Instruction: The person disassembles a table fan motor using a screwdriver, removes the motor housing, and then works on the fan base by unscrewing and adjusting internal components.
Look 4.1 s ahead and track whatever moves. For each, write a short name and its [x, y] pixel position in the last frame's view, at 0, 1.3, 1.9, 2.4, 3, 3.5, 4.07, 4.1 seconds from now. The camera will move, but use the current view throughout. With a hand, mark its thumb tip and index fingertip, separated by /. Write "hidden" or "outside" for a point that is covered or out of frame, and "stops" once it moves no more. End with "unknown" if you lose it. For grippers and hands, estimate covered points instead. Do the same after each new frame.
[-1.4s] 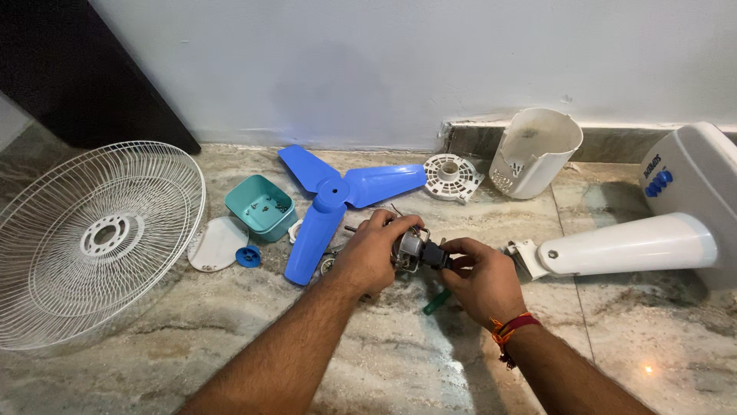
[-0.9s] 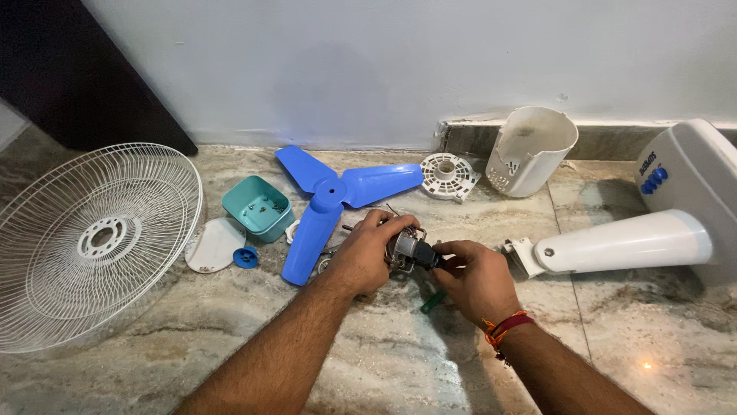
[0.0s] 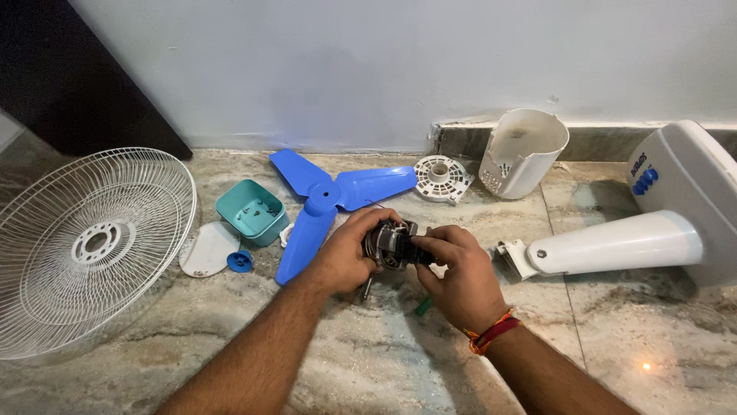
metal fan motor: [386, 244] [382, 227] [382, 228] [382, 227] [385, 227] [384, 228] [389, 234] [389, 235]
black plastic gearbox housing: [417, 250] [417, 237] [418, 238] stops
left hand: [381, 268]/[400, 218] [391, 255]/[399, 200] [391, 255]/[401, 200] [393, 257]/[401, 201] [394, 259]/[401, 201] [399, 260]/[406, 202] [394, 263]/[409, 206] [394, 264]/[409, 206]
right hand: [420, 269]/[414, 240] [422, 253]/[419, 211] [418, 259]/[423, 210] [413, 256]/[427, 204] [425, 256]/[423, 220] [417, 258]/[418, 225] [424, 268]/[410, 253] [425, 268]/[409, 259]

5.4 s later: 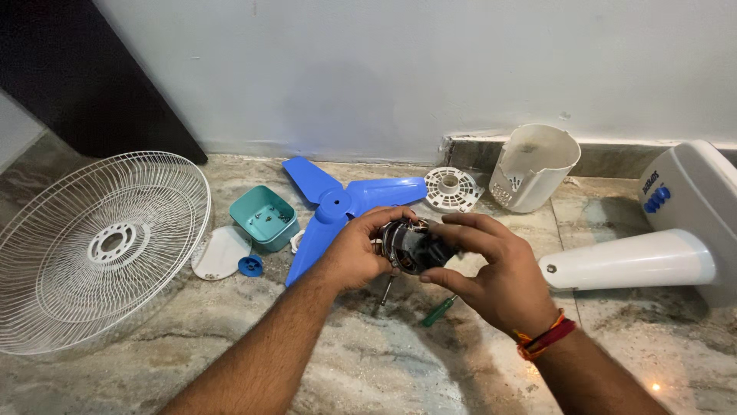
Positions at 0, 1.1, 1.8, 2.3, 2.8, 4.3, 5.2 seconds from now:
metal fan motor: [398, 243] [402, 240] [402, 242] [402, 243] [406, 246] [408, 253] [420, 258]
black plastic gearbox housing: [428, 249] [437, 252] [436, 252] [440, 251] [470, 239] [483, 247] [475, 247]
left hand: [401, 275]/[418, 220] [405, 273]/[423, 216] [404, 273]/[422, 217] [404, 274]/[421, 217] [397, 277]/[412, 218] [405, 285]/[416, 226] [419, 290]/[421, 233]
right hand: [427, 280]/[432, 229] [433, 272]/[434, 235] [433, 272]/[434, 234] [437, 267]/[438, 231] [480, 247]/[469, 226] [497, 260]/[492, 234] [485, 259]/[476, 240]

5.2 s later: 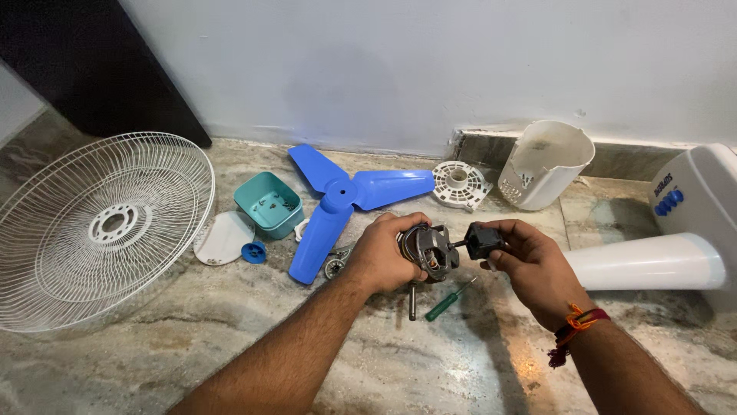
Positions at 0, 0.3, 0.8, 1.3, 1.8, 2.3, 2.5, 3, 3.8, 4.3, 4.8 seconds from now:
metal fan motor: [427, 250] [427, 253] [421, 249] [440, 222] [447, 216] [455, 218] stops
black plastic gearbox housing: [484, 241] [482, 242] [459, 245] [458, 214] [458, 214] [437, 228] [435, 226] [441, 227] [445, 233] [446, 236] [447, 240]
left hand: [425, 281]/[429, 225] [426, 284]/[430, 226] [422, 281]/[430, 223] [432, 250]/[438, 185] [413, 255]/[433, 154] [462, 262]/[422, 196] [442, 266]/[422, 200] [438, 260]/[434, 206] [438, 255]/[448, 213] [437, 254]/[457, 208] [438, 260]/[456, 211]
right hand: [492, 253]/[484, 234] [495, 255]/[485, 233] [464, 265]/[463, 232] [455, 282]/[479, 191] [458, 261]/[475, 204] [453, 263]/[474, 186] [455, 264]/[486, 184] [452, 267]/[489, 182] [453, 270]/[492, 183] stops

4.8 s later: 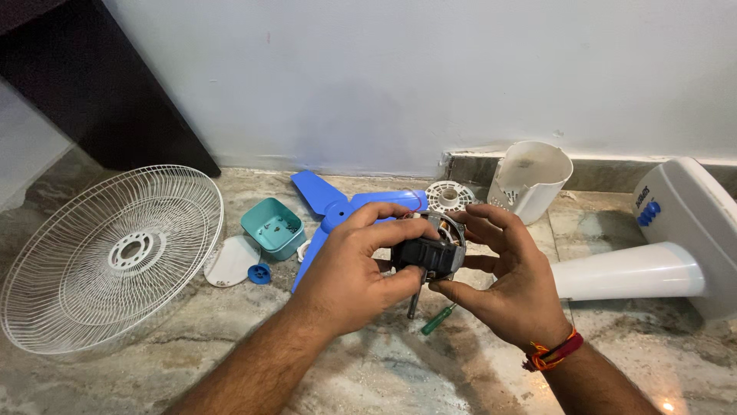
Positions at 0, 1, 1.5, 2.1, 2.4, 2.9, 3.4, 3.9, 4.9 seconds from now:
metal fan motor: [439, 240] [439, 237] [441, 239] [450, 249] [449, 249] [451, 252] [431, 267] [433, 271] [446, 264]
black plastic gearbox housing: [425, 256] [433, 256] [434, 255] [434, 252] [433, 254] [431, 256] [414, 259] [419, 256] [371, 246]
left hand: [417, 274]/[432, 229] [424, 277]/[435, 229] [429, 273]/[436, 222] [440, 272]/[445, 221] [438, 274]/[449, 220] [438, 277]/[445, 223] [417, 277]/[422, 242] [419, 271]/[418, 237] [377, 242]/[359, 241]
right hand: [437, 288]/[469, 208] [441, 287]/[473, 206] [442, 283]/[472, 207] [451, 282]/[479, 211] [449, 283]/[475, 213] [446, 285]/[472, 216] [433, 297]/[451, 233] [429, 294]/[455, 238] [456, 276]/[468, 232]

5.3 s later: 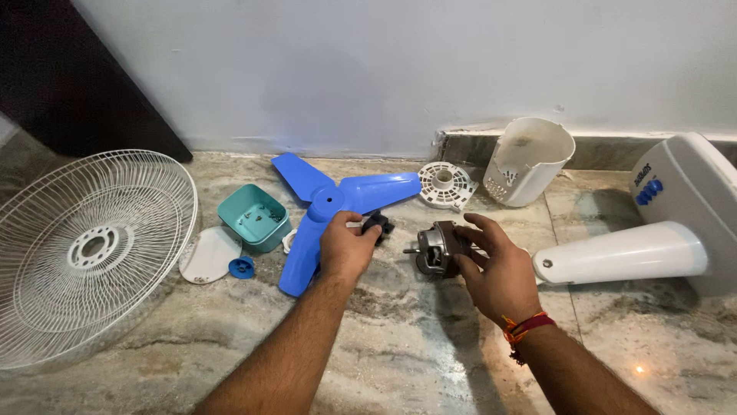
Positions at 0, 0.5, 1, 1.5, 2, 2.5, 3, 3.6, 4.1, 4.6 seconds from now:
metal fan motor: [441, 249] [451, 260] [447, 258] [435, 253] [430, 245] [433, 238] [420, 233] [376, 222] [362, 227] [362, 227]
black plastic gearbox housing: [377, 227] [346, 227] stops
green screwdriver: [431, 320] [431, 320] [461, 302] [488, 287] [499, 271] [484, 261] [461, 258] [477, 264] [437, 241] [437, 241]
blue three-blade fan propeller: [329, 199] [329, 199] [329, 199] [329, 199] [329, 199] [329, 199] [329, 199] [313, 200] [304, 197] [304, 197]
left hand: [379, 229]/[361, 219] [442, 271]/[437, 230] [442, 283]/[423, 231] [414, 264]/[405, 243] [427, 271]/[405, 257] [399, 242]/[393, 243] [417, 267]/[436, 223] [379, 245]/[389, 211] [419, 260]/[428, 224] [415, 290]/[424, 252]
right hand: [460, 259]/[469, 218] [506, 264]/[509, 254] [482, 299]/[476, 286] [493, 300]/[500, 296] [498, 255]/[489, 260] [467, 258]/[458, 268] [449, 259]/[439, 261] [460, 286]/[460, 249] [467, 263]/[473, 233] [535, 264]/[532, 222]

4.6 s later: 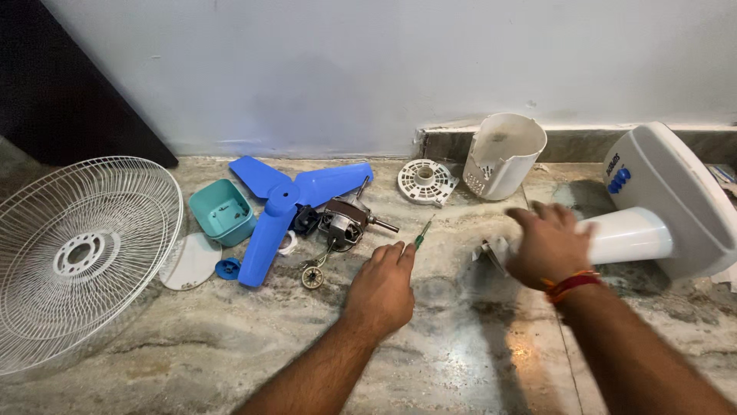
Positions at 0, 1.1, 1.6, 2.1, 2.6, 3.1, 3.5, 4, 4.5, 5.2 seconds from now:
metal fan motor: [343, 225] [344, 221] [393, 204] stops
green screwdriver: [421, 236] [421, 236] [421, 236] [421, 236] [421, 236] [421, 236] [421, 236] [421, 236] [416, 235] [510, 212]
white fan base with neck: [645, 225] [541, 265] [569, 270] [566, 268] [561, 265] [561, 266] [544, 273] [552, 279] [548, 283] [588, 275]
left hand: [397, 284]/[405, 247] [366, 253]/[333, 207] [404, 254]/[385, 190] [423, 301]/[419, 257] [415, 305]/[414, 257] [414, 251]/[406, 233] [407, 263]/[395, 251] [416, 270]/[405, 258] [418, 298]/[405, 266] [420, 281]/[416, 259]
right hand: [513, 254]/[509, 214] [435, 275]/[448, 223] [480, 310]/[466, 254] [478, 301]/[459, 260] [462, 298]/[434, 254] [455, 294]/[425, 255] [441, 310]/[410, 270] [436, 253]/[431, 240] [432, 254]/[438, 244] [485, 228]/[492, 199]

